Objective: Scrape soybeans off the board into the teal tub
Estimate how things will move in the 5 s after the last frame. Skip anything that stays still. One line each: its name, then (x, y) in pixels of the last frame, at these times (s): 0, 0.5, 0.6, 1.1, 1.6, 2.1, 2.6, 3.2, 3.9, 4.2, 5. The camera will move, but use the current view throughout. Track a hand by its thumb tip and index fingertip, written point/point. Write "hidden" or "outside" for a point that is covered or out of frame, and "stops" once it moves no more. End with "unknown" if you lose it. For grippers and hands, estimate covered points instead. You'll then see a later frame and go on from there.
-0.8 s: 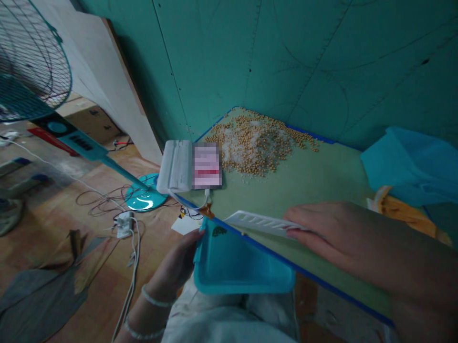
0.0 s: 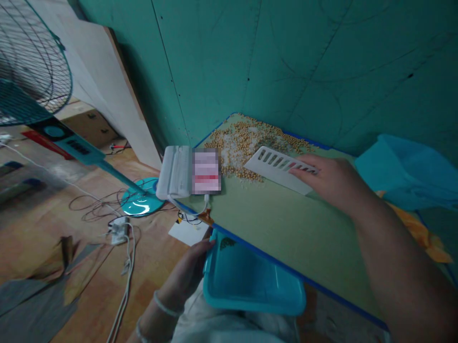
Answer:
white slotted plastic scraper: (282, 171) (278, 171) (277, 172) (275, 175) (285, 175) (278, 179) (277, 182) (312, 172) (314, 196) (299, 211) (281, 174)
teal plastic tub: (253, 276) (253, 277) (251, 281) (249, 291) (249, 290) (250, 290) (255, 292) (257, 293) (255, 291) (255, 289) (254, 288)
left hand: (215, 242)/(221, 229) (216, 241)/(225, 235) (215, 243)/(224, 238) (218, 246)/(227, 240) (217, 246)/(226, 239) (216, 246)/(222, 244) (218, 248)/(228, 241) (221, 247)/(231, 240) (220, 247)/(230, 238) stops
right hand: (294, 172)/(291, 168) (291, 173)/(287, 169) (290, 174)/(286, 170) (288, 177)/(282, 173) (298, 176)/(292, 173) (291, 181)/(287, 177) (290, 184)/(286, 180) (322, 173)/(319, 169) (325, 191)/(314, 188) (307, 206)/(299, 206) (300, 179)/(295, 176)

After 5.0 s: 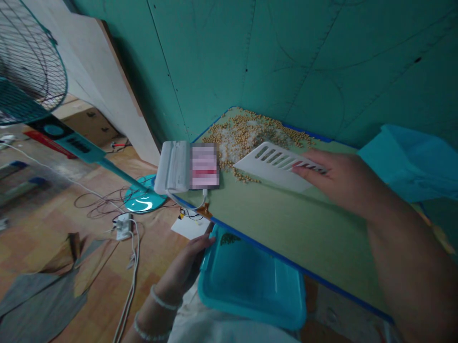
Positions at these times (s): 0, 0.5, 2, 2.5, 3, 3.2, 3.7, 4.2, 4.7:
white slotted plastic scraper: (279, 167) (272, 176) (270, 178) (271, 182) (270, 189) (265, 194) (266, 228) (260, 231) (283, 172)
teal plastic tub: (252, 279) (251, 279) (251, 279) (250, 277) (245, 272) (245, 271) (248, 272) (253, 275) (257, 280)
right hand: (298, 171)/(293, 168) (286, 179)/(282, 176) (285, 181)/(283, 179) (286, 183)/(282, 182) (286, 192)/(282, 192) (281, 202)/(277, 203) (278, 239)/(289, 248) (281, 242)/(286, 254) (305, 176)/(294, 172)

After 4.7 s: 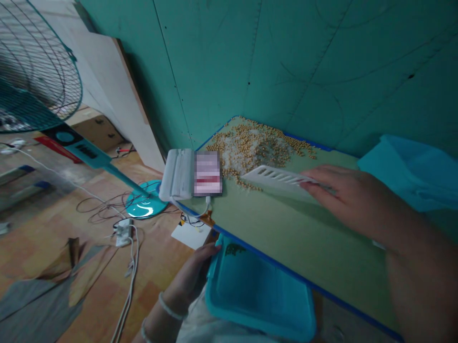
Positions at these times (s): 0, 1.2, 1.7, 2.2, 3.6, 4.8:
white slotted plastic scraper: (285, 181) (260, 181) (265, 167) (268, 174) (286, 183) (285, 216)
teal plastic tub: (260, 291) (255, 277) (258, 284) (257, 285) (259, 290) (263, 286)
right hand: (307, 186)/(296, 181) (282, 189)/(272, 186) (294, 177)/(283, 173) (293, 180)/(283, 179) (306, 182)/(297, 185) (300, 223)/(299, 229)

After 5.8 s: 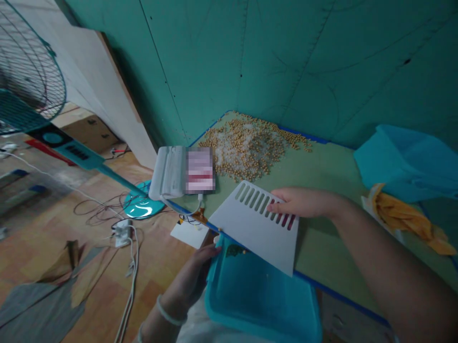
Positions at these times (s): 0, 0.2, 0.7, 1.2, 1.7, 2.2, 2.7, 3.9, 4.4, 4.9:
white slotted plastic scraper: (259, 224) (258, 227) (268, 189) (281, 163) (282, 169) (284, 174) (280, 178) (268, 188) (261, 204) (254, 217)
teal plastic tub: (262, 293) (252, 285) (243, 279) (251, 282) (248, 281) hidden hidden (231, 265) (240, 273) (249, 281)
left hand: (223, 247)/(233, 244) (214, 244)/(225, 238) (206, 243)/(217, 238) (214, 242)/(222, 233) (212, 242)/(221, 229) unknown
right hand: (266, 211)/(265, 215) (265, 215)/(267, 217) (284, 186)/(277, 180) (301, 153)/(297, 152) (299, 156)/(296, 156) (299, 160)/(297, 160) (295, 163)/(294, 162) (280, 172)/(277, 172) (272, 187)/(269, 189) (269, 201)/(273, 204)

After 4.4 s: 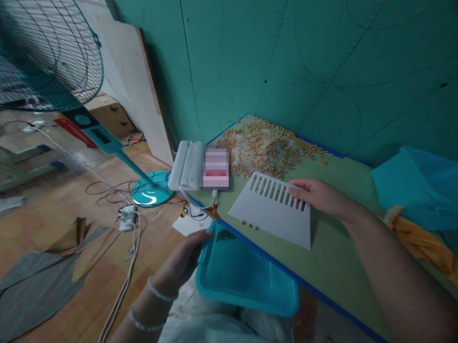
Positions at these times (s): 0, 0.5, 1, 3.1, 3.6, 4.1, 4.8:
white slotted plastic scraper: (273, 208) (265, 219) (265, 218) (309, 154) (290, 175) (287, 177) (285, 182)
teal plastic tub: (246, 272) (254, 282) (254, 282) (247, 266) (250, 275) (243, 276) (241, 277)
left hand: (214, 234)/(226, 232) (219, 239)/(230, 240) (220, 238)/(231, 240) (217, 230)/(223, 230) (219, 227)/(225, 226) (213, 233)/(219, 230) (214, 236)/(219, 235)
right hand: (287, 192)/(283, 195) (283, 206)/(285, 210) (284, 205)/(286, 209) (342, 154)/(336, 152) (316, 165)/(310, 165) (313, 168)/(306, 166) (309, 170)/(301, 168)

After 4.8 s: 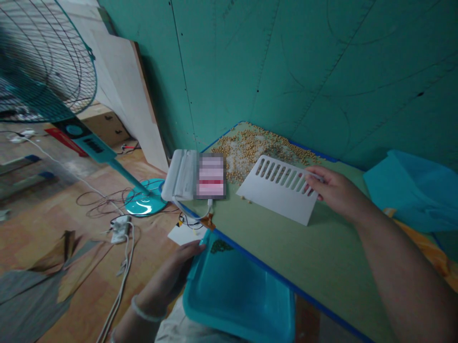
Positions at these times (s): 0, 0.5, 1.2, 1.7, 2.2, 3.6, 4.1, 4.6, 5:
white slotted plastic scraper: (281, 189) (268, 211) (256, 231) (304, 159) (304, 159) (282, 179) (307, 188) (308, 204) (271, 226)
teal plastic tub: (239, 292) (239, 292) (240, 296) (244, 300) (247, 297) (251, 303) (256, 306) (259, 307) (261, 310)
left hand: (210, 248)/(216, 247) (208, 247)/(212, 250) (205, 250)/(216, 245) (212, 252)/(222, 248) (215, 250)/(223, 244) (219, 254)/(226, 245) (221, 257)/(229, 250) (225, 255)/(231, 252) (226, 257)/(235, 249)
right hand: (303, 177)/(296, 175) (288, 197)/(285, 199) (280, 217)/(281, 221) (337, 163)/(333, 160) (332, 163)/(327, 162) (302, 185)/(297, 183) (333, 188)/(325, 188) (328, 200)/(324, 202) (293, 222)/(288, 223)

